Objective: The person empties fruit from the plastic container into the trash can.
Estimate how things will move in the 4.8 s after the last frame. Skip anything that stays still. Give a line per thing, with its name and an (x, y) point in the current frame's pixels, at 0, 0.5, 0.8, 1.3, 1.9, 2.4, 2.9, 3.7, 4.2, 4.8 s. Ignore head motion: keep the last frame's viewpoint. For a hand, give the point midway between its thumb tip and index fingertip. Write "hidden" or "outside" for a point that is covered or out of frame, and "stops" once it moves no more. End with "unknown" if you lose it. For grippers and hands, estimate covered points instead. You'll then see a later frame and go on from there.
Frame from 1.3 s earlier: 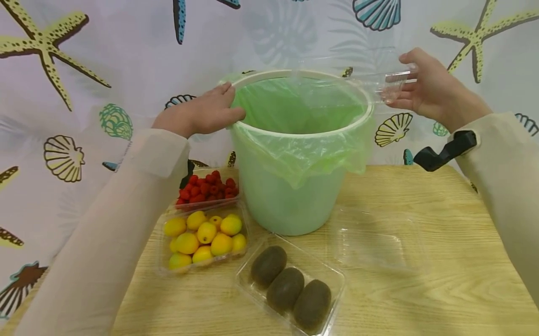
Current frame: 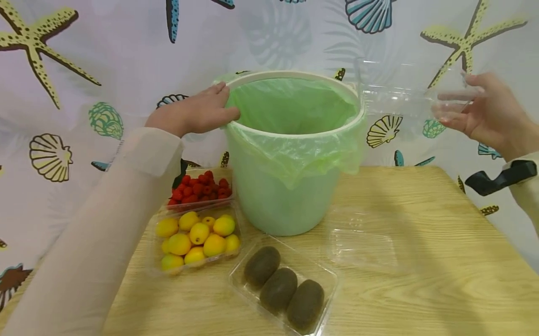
clear plastic container: (411, 89) (411, 116) (411, 132) (393, 160) (375, 185) (367, 195) (368, 200) (364, 209) stops

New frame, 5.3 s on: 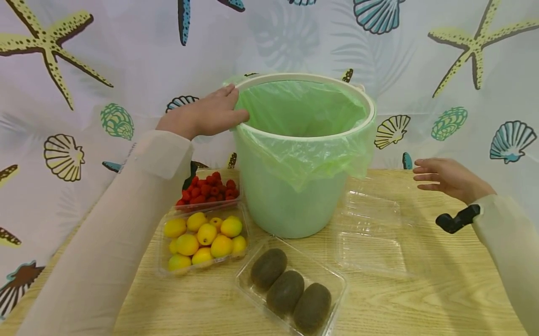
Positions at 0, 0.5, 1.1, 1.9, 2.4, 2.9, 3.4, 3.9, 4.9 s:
left hand: (233, 107) (233, 107) (233, 107) (232, 107) (232, 106) (231, 105) (219, 109) (192, 127) (163, 169)
right hand: (386, 161) (372, 149) (357, 125) (333, 88) (318, 86) (317, 95) (315, 99) (315, 99) unknown

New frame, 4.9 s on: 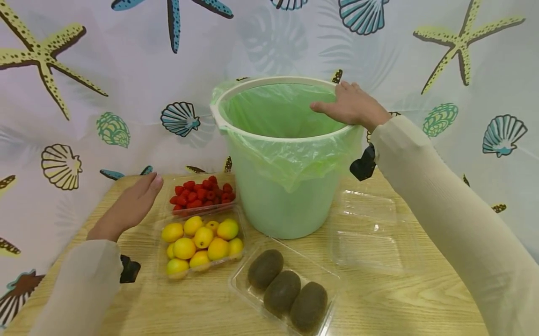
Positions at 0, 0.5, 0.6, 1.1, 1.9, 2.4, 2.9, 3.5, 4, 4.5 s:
left hand: (158, 174) (142, 196) (142, 201) (141, 217) (150, 235) (154, 240) (160, 236) (153, 232) (156, 231) (165, 237)

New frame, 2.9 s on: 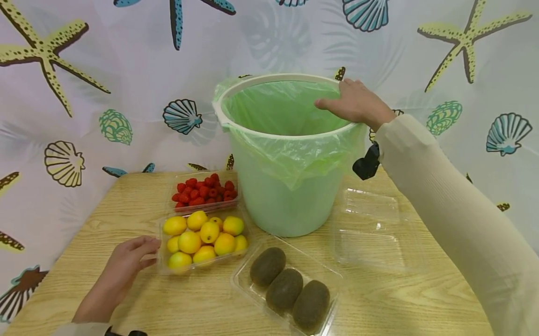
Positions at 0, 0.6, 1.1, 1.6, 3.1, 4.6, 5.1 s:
clear plastic container: (205, 239) (206, 238) (205, 236) (204, 241) (169, 200) (142, 107) (176, 88)
bunch of yellow loquats: (204, 239) (205, 237) (204, 235) (203, 240) (168, 196) (142, 101) (176, 84)
left hand: (162, 234) (155, 229) (158, 228) (168, 235) (128, 201) (101, 110) (130, 93)

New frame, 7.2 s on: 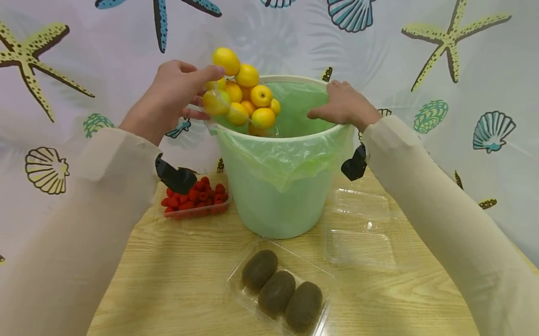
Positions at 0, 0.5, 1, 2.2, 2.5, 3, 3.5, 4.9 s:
clear plastic container: (242, 98) (239, 94) (240, 96) (244, 98) (239, 93) (224, 88) (198, 89) (129, 137)
bunch of yellow loquats: (240, 95) (236, 102) (248, 121) hidden hidden hidden hidden hidden
left hand: (204, 80) (208, 76) (217, 80) (190, 79) (185, 81) (173, 86) (158, 89) (86, 140)

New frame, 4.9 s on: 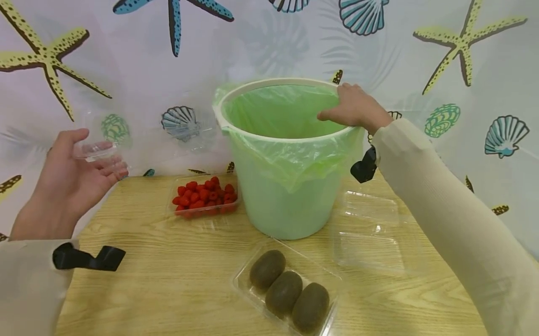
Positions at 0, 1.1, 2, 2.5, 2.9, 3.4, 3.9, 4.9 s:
clear plastic container: (145, 136) (171, 202) (195, 234) (203, 241) stops
left hand: (104, 139) (135, 201) (157, 224) (167, 234) (169, 235) (167, 238) (164, 250) (180, 261)

